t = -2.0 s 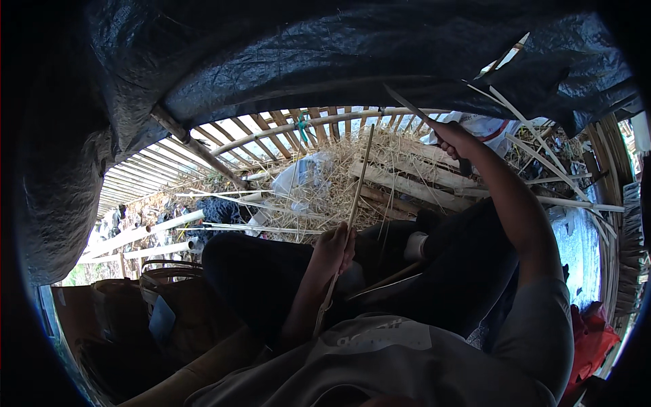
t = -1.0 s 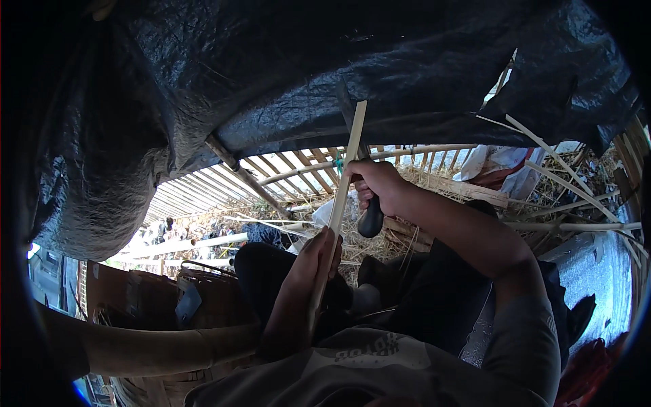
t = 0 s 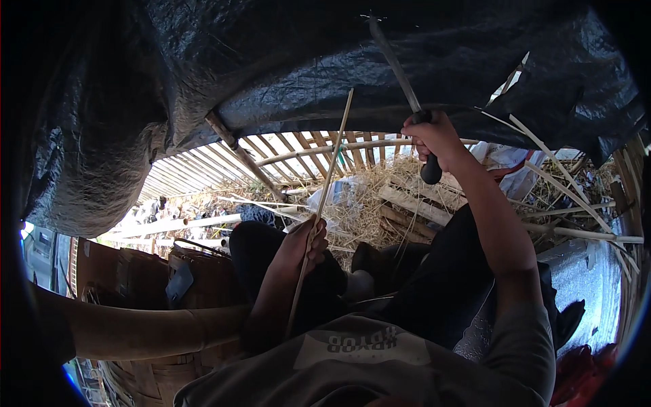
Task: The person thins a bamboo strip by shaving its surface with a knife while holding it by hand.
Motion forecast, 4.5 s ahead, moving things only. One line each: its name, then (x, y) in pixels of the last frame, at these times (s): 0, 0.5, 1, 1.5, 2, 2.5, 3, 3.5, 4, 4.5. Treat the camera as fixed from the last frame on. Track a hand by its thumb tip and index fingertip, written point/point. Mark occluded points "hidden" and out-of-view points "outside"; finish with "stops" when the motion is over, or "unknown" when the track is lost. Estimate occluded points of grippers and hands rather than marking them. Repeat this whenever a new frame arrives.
long knife with black handle: (409, 94) (360, 176) (352, 173) (360, 159) (364, 152) (368, 151) (354, 171) (355, 175) (367, 163) (373, 150)
thin bamboo strip: (319, 212) (332, 214) (336, 212) (338, 210) (347, 209) (345, 209) (345, 209) (345, 210) (346, 213) (350, 212)
left hand: (314, 214)/(320, 229) (325, 218)/(334, 231) (327, 223)/(335, 232) (327, 225)/(334, 236) (333, 226)/(341, 237) (332, 225)/(339, 234) (333, 224)/(340, 233) (333, 224)/(342, 233) (335, 226)/(343, 236) (339, 224)/(345, 237)
right hand: (405, 131)/(408, 128) (395, 199)/(393, 194) (368, 182)/(390, 184) (372, 160)/(399, 173) (374, 155)/(407, 171) (377, 155)/(406, 176) (366, 176)/(395, 197) (369, 174)/(394, 201) (373, 169)/(401, 187) (379, 156)/(406, 175)

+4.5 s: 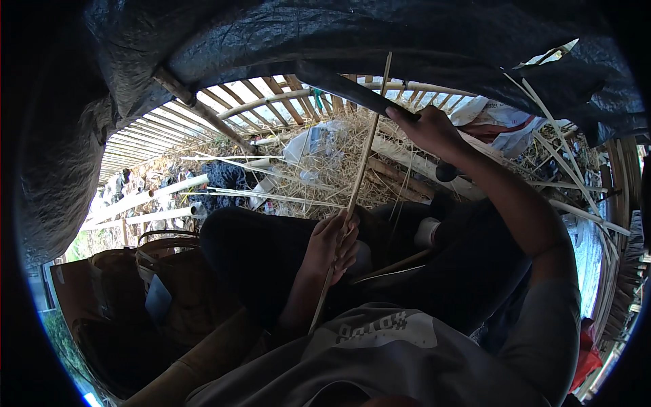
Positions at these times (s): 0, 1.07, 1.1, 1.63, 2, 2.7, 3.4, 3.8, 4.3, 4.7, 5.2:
long knife with black handle: (378, 104) (361, 126) (365, 120) (357, 133) (340, 164) (336, 175) (325, 186) (342, 142) (330, 169) (330, 169) (325, 177)
right hand: (390, 114)/(418, 138) (382, 135)/(413, 158) (384, 129)/(415, 154) (374, 144)/(404, 167) (361, 176)/(393, 194) (360, 174)/(398, 207) (344, 181)/(380, 211) (355, 142)/(382, 169) (354, 174)/(386, 200) (353, 171)/(385, 189) (356, 177)/(388, 209)

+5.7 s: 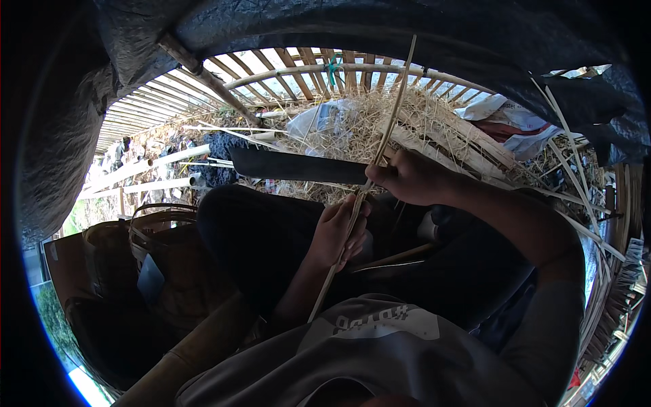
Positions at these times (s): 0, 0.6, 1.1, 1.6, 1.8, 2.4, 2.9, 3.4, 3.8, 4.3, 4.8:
long knife with black handle: (336, 172) (340, 171) (349, 177) (356, 152) (349, 173) (347, 165) (360, 161) (366, 167) (364, 161) (367, 164) (359, 161)
right hand: (367, 165)/(404, 192) (367, 163)/(383, 191) (385, 187)/(394, 169) (383, 191)/(390, 175) (376, 179)/(397, 191) (376, 152)/(400, 186) (397, 162)/(423, 190) (401, 174)/(428, 206) (396, 166)/(419, 197) (391, 167)/(410, 199) (375, 155)/(403, 193)

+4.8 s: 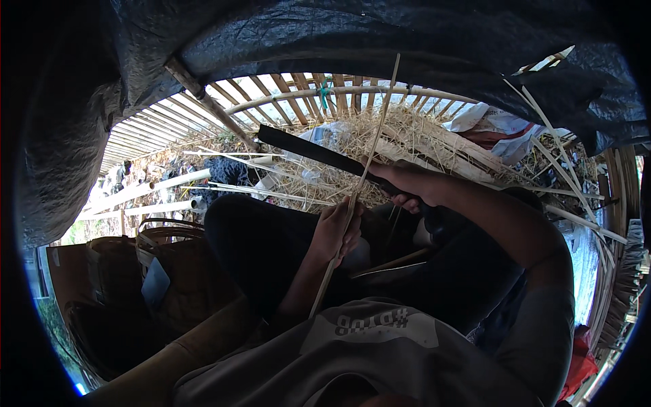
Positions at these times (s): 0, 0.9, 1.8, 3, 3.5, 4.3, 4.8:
long knife with black handle: (350, 166) (346, 177) (343, 175) (350, 171) (353, 171) (367, 186) (400, 108)
right hand: (363, 159)/(392, 192) (357, 209)/(366, 178) (368, 176)/(388, 192) (376, 179)/(396, 189) (380, 171)/(399, 183) (372, 184)/(404, 207) (423, 107)/(431, 149)

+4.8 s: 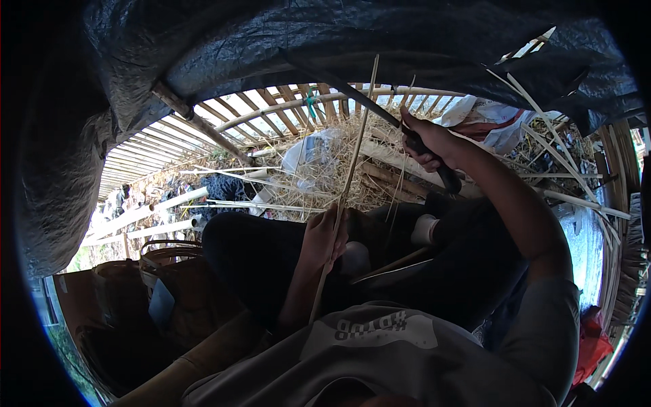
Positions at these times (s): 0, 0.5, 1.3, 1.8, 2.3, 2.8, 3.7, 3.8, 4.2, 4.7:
long knife with black handle: (380, 112) (372, 133) (354, 148) (342, 185) (339, 169) (344, 171) (355, 175) (366, 128) (366, 135) (374, 127)
thin bamboo strip: (347, 189) (356, 191) (353, 199) (354, 195) (348, 187) (351, 190) (357, 197) stops
left hand: (332, 203)/(348, 218) (341, 199)/(354, 211) (346, 208)/(351, 221) (342, 201)/(360, 217) (337, 187)/(353, 203) (341, 187)/(358, 201) (346, 196)/(362, 218) (347, 197)/(364, 217) (344, 200)/(358, 216) (347, 197)/(359, 212)
right hand: (404, 109)/(416, 150) (408, 157)/(414, 141) (393, 172)/(399, 151) (375, 180)/(398, 161) (368, 164)/(389, 148) (374, 166)/(395, 147) (385, 168)/(402, 151) (393, 132)/(413, 124) (396, 132)/(414, 126) (402, 130)/(415, 122)

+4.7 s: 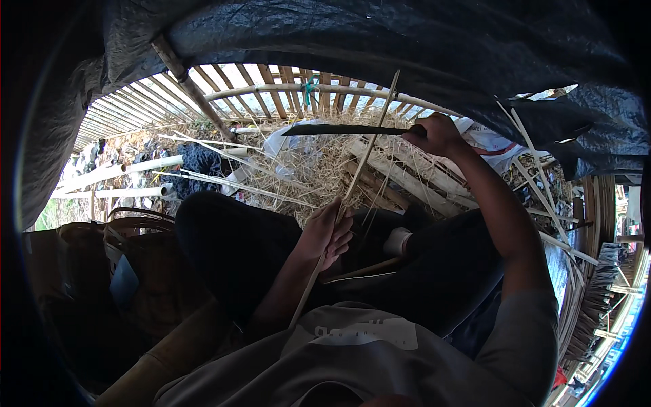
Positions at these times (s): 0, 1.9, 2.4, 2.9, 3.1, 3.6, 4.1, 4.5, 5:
long knife with black handle: (374, 130) (399, 116) (419, 108) (462, 104) (468, 109) (434, 110) (430, 112) (437, 106) (395, 94)
thin bamboo strip: (347, 198) (329, 203) (369, 236) (393, 231) (396, 227) (400, 236) (402, 234) (396, 224) (329, 201)
left hand: (338, 198)/(348, 216) (339, 178)/(353, 187) (378, 232)/(380, 217) (405, 231)/(407, 228) (408, 224)/(405, 224) (411, 228)/(411, 230) (404, 242)/(406, 240) (404, 231)/(411, 224) (347, 161)/(354, 177)
right hand: (403, 139)/(415, 134) (430, 132)/(450, 157) (431, 121)/(451, 150) (469, 96)/(484, 148) (472, 111)/(494, 161) (450, 129)/(458, 137) (441, 131)/(458, 148) (447, 118)/(467, 151) (408, 107)/(438, 131)

